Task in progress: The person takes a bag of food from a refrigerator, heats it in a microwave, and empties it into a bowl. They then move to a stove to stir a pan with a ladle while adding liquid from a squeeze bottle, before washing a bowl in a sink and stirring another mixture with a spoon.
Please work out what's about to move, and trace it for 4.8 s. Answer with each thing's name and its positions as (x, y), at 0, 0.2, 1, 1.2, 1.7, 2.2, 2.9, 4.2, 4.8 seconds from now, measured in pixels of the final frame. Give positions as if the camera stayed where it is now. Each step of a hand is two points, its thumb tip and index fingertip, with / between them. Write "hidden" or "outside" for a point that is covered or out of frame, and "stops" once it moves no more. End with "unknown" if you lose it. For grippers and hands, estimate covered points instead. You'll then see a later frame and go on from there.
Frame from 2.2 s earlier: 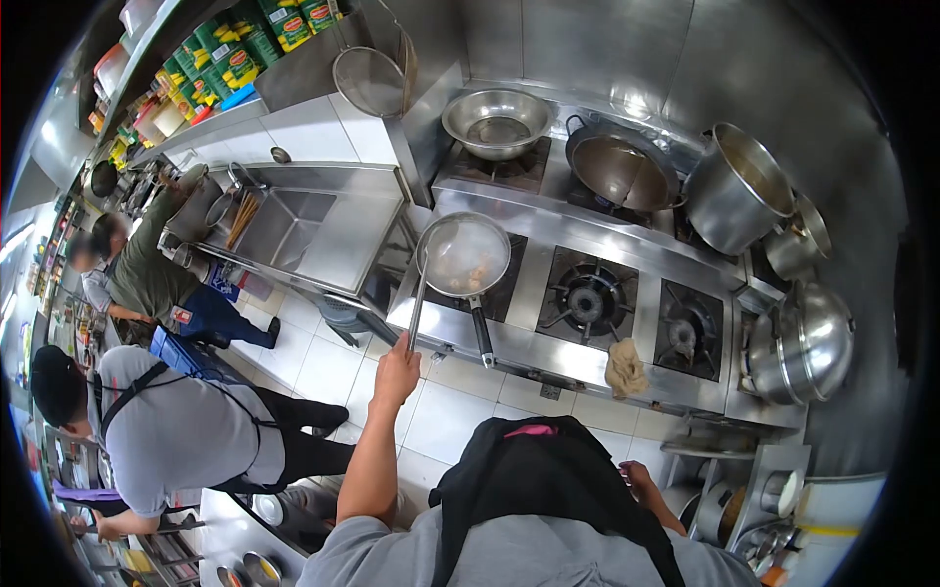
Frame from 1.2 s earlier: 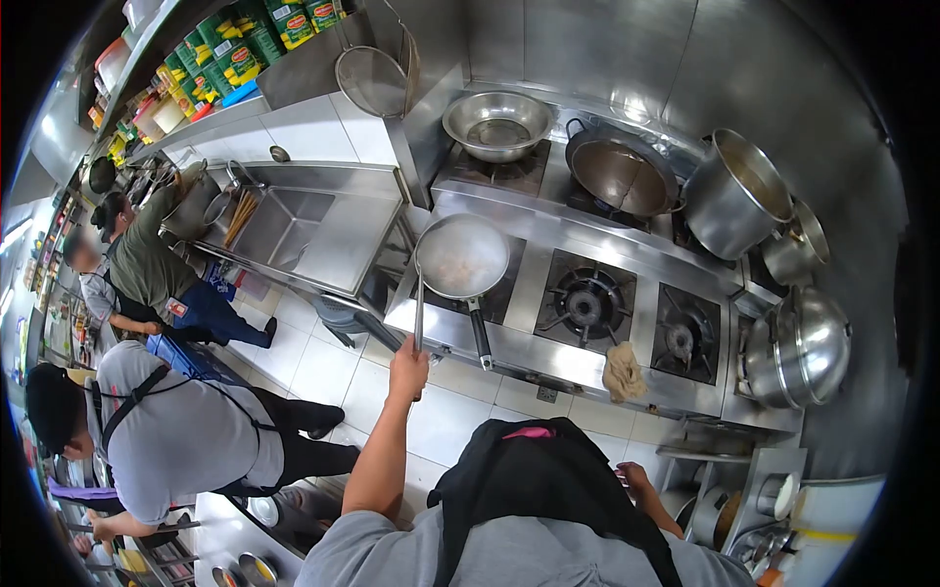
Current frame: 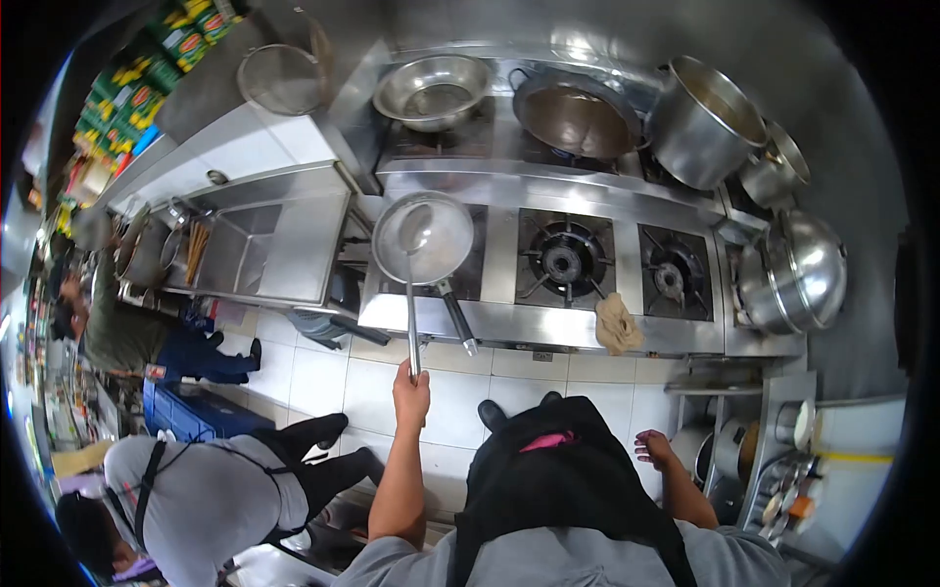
long steel ladle with wooden grip: (411, 293) (418, 297) (796, 403) (809, 421) (812, 449) (794, 466) (784, 475) (770, 482) (775, 476)
small metal spoon: hidden hidden (754, 547) (761, 546) (775, 533) (772, 520) (771, 522) (786, 496) (767, 527)
left hand: (425, 370)/(412, 356) (445, 365)/(438, 353) (761, 449)/(762, 456) (777, 464)/(775, 466) (779, 494)/(776, 488) (763, 509)/(762, 503) (756, 513)/(754, 507) (748, 512)/(744, 506) (752, 507)/(749, 501)
right hand: (639, 433)/(636, 434) (642, 450)/(639, 451) (756, 554)/(750, 556) (759, 556)/(758, 553) (765, 549)/(767, 544) (773, 532)/(770, 525) (770, 541)/(769, 534) (788, 514)/(787, 507) (765, 545)/(766, 539)

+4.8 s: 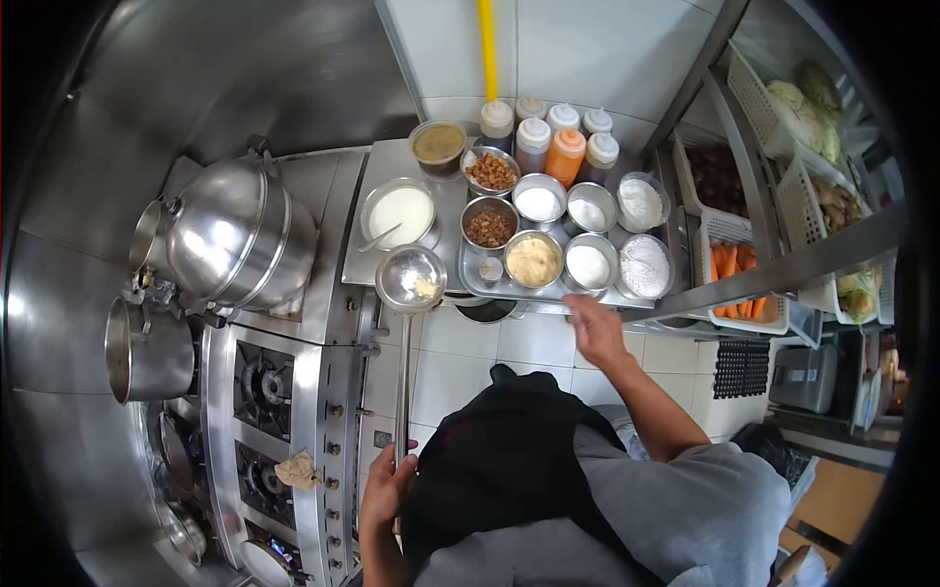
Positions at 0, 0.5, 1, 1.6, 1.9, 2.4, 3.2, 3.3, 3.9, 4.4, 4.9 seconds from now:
long steel ladle with wooden grip: (405, 367) (409, 358) (414, 357) (411, 359) (413, 366) (415, 374) (420, 370) (419, 370) (425, 380) (403, 383) (373, 404)
small metal spoon: (546, 301) (608, 269) (605, 269) (606, 265) (565, 263) (605, 254) (608, 263) (609, 264) (549, 258) (599, 265) (599, 265)
left hand: (415, 454)/(416, 444) (418, 450)/(419, 439) (422, 450)/(422, 439) (418, 449)/(418, 438) (419, 454)/(418, 443) (420, 463)/(421, 453) (424, 460)/(423, 449) (423, 460)/(422, 449) (426, 466)/(426, 457) (415, 464)/(416, 454) (399, 482)/(400, 472)
right hand: (582, 304)/(575, 297) (624, 302)/(616, 293) (635, 269)/(622, 269) (657, 272)/(640, 271) (619, 261)/(600, 263) (637, 257)/(624, 256) (645, 260)/(633, 262) (650, 262)/(637, 262) (581, 261)/(571, 261) (612, 239)/(623, 231) (519, 106)/(532, 83)

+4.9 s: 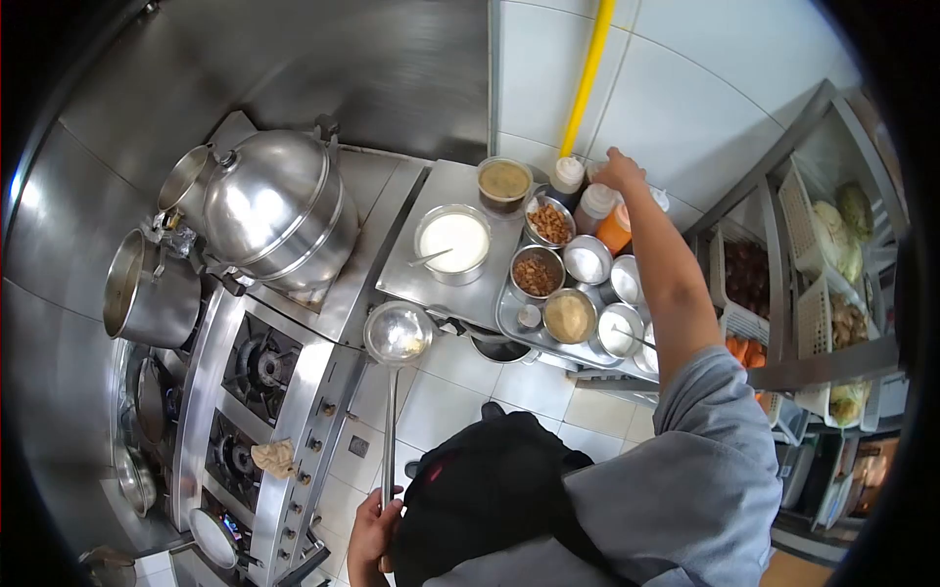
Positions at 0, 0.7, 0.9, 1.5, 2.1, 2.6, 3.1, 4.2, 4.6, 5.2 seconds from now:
long steel ladle with wooden grip: (391, 418) (341, 453) (304, 490) (227, 582) (233, 576) (225, 576) (226, 580) (233, 584) (221, 580) (223, 576)
squeeze bottle of dark sauce: (598, 173) (606, 159) (613, 136) (274, 450) (238, 517) (255, 505) (230, 539) (233, 542) (233, 536) (229, 534)
left hand: (400, 499)/(402, 489) (359, 531)/(363, 521) (322, 549)/(335, 541) outside (248, 580)/(254, 583) (243, 586)/outside outside outside outside (240, 586)/(244, 585)
right hand: (593, 169)/(609, 150) (608, 146)/(631, 126) (620, 122)/(615, 104) (273, 445)/(255, 416) (236, 516)/(218, 504) (255, 515)/(244, 493) (229, 552)/(222, 537) (226, 555)/(231, 542) (230, 550)/(229, 535) (228, 547)/(219, 528)

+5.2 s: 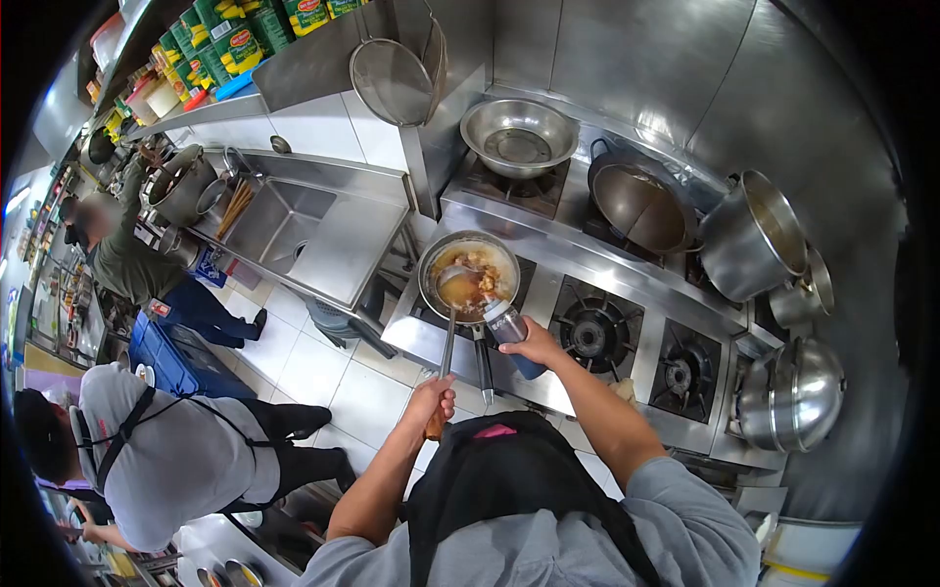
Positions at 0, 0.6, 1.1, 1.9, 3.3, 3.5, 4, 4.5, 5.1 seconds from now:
long steel ladle with wooden grip: (451, 335) (427, 305) (459, 316) (421, 325) (429, 334) (439, 336) (440, 327) (433, 337) (435, 323)
squeeze bottle of dark sauce: (515, 340) (543, 356) (555, 368) (500, 345) (561, 375) (556, 373) (503, 349) (514, 351) (539, 372)
left hand: (450, 374)/(450, 378) (421, 353)/(410, 335) (434, 369)/(429, 344) (420, 366)/(409, 347) (435, 375)/(435, 372) (439, 371)/(439, 374) (445, 373)/(441, 369) (443, 378)/(438, 370) (437, 373)/(430, 367)
right hand: (503, 345)/(517, 319) (531, 366)/(545, 332) (543, 377)/(556, 345) (485, 339)/(491, 338) (547, 381)/(568, 353) (543, 378)/(559, 350) (490, 337)/(493, 345) (498, 347)/(508, 340) (527, 386)/(549, 348)

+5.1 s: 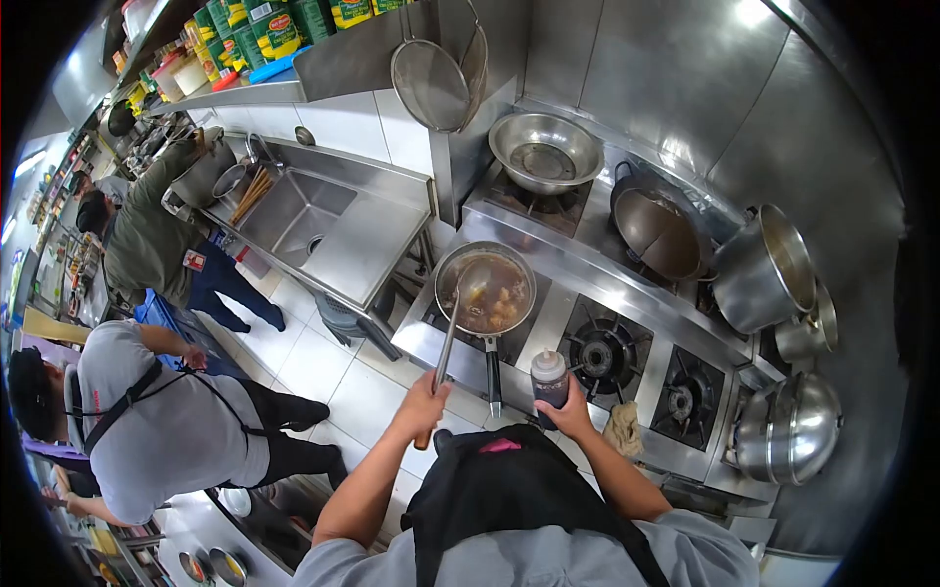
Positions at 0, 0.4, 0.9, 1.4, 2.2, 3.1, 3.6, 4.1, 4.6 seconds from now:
long steel ladle with wooden grip: (451, 332) (450, 318) (455, 328) (447, 335) (308, 261) (306, 256) (394, 306) (438, 340) (462, 340)
squeeze bottle of dark sauce: (549, 389) (565, 401) (581, 416) (577, 415) (575, 413) (557, 422) (518, 367) (523, 360) (562, 396)
left hand: (449, 382)/(442, 375) (449, 357)/(443, 346) (444, 358)/(448, 362) (434, 369)/(444, 372) (303, 271)/(312, 270) (306, 266)/(310, 272) (375, 335)/(390, 333) (441, 376)/(437, 364) (452, 368)/(456, 371)
right hand: (537, 401)/(561, 366) (551, 409)/(578, 379) (568, 421)/(593, 396) (563, 421)/(587, 397) (554, 419)/(586, 398) (541, 426)/(569, 407) (507, 368)/(522, 350) (512, 360)/(526, 341) (549, 406)/(574, 376)

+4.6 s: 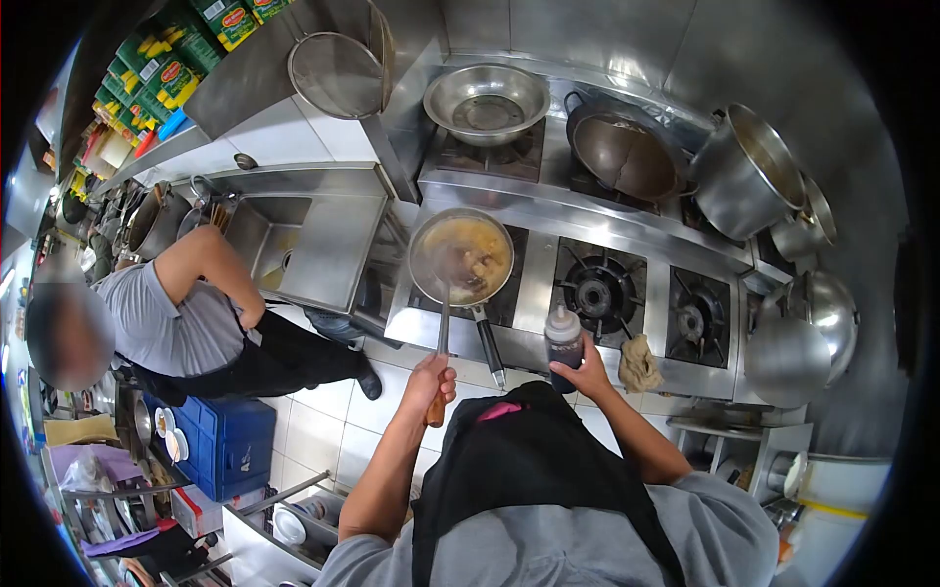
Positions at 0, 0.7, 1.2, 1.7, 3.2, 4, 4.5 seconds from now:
long steel ladle with wooden grip: (445, 320) (448, 288) (432, 322) (410, 321) (426, 323) (420, 319) (459, 320)
squeeze bottle of dark sauce: (564, 349) (576, 356) (575, 359) hidden (552, 346) (513, 318) (540, 326)
left hand: (442, 351)/(448, 353) (440, 347)/(428, 319) (390, 382)/(395, 352) (413, 352)/(406, 340) (437, 364)/(436, 360) (429, 363)/(415, 347) (463, 359)/(466, 358)

